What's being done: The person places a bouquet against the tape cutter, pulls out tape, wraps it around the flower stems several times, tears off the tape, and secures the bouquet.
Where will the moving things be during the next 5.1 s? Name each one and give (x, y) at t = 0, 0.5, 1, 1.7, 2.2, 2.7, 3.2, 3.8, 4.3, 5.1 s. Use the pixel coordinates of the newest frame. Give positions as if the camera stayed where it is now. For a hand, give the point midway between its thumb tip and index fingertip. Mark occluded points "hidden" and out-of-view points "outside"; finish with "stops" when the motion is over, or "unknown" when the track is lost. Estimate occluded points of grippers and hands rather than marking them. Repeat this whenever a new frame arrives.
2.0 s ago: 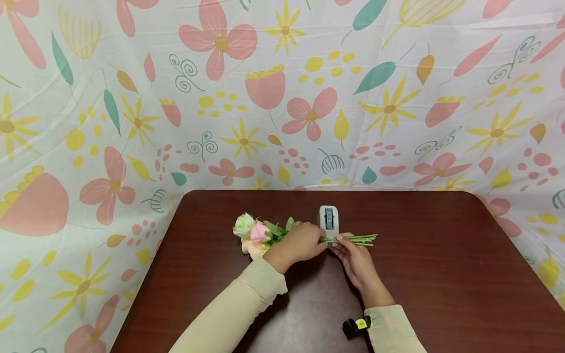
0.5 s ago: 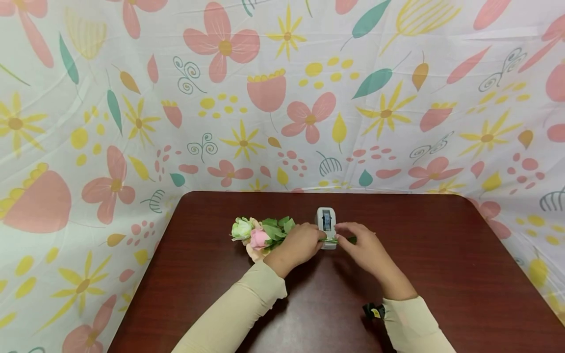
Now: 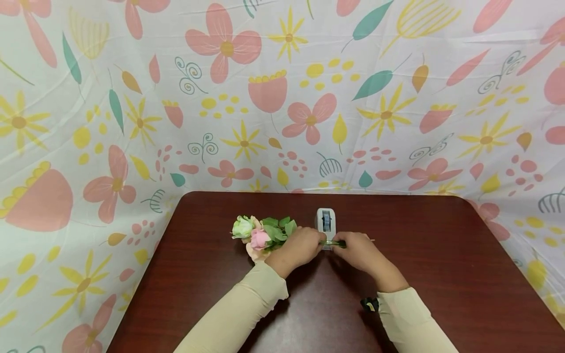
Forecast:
left hand: (331, 247) (331, 247) (330, 250) (333, 254) (335, 254) (333, 255) (336, 255) stops
right hand: (341, 247) (340, 249) (340, 251) (342, 259) (341, 261) (339, 258) (340, 259) (340, 257) stops

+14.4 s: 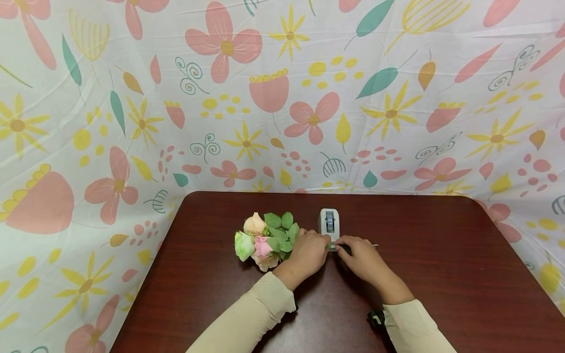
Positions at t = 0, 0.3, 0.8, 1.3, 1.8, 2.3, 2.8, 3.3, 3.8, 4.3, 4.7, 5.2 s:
bouquet of artificial roses: (275, 240) (275, 240) (275, 243) (276, 248) (276, 251) stops
left hand: (337, 248) (337, 250) (338, 254) (342, 256) (340, 265) (338, 263) (338, 262) (338, 263) (340, 261) stops
right hand: (345, 246) (345, 247) (346, 253) (347, 260) (348, 265) (344, 265) (344, 266) (344, 265) (345, 263) (345, 263) stops

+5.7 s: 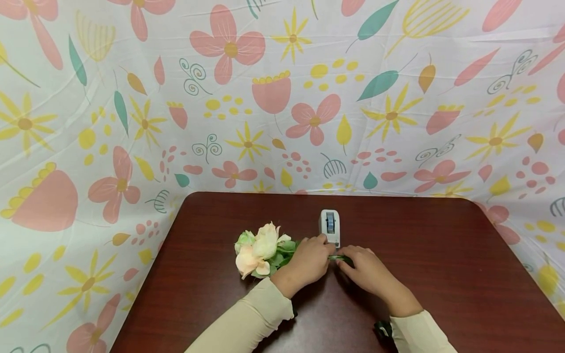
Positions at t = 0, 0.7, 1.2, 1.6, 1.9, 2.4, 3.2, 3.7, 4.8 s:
bouquet of artificial roses: (274, 252) (274, 254) (274, 251) (274, 251) (275, 251) (275, 249) (276, 246) (275, 245) (275, 239)

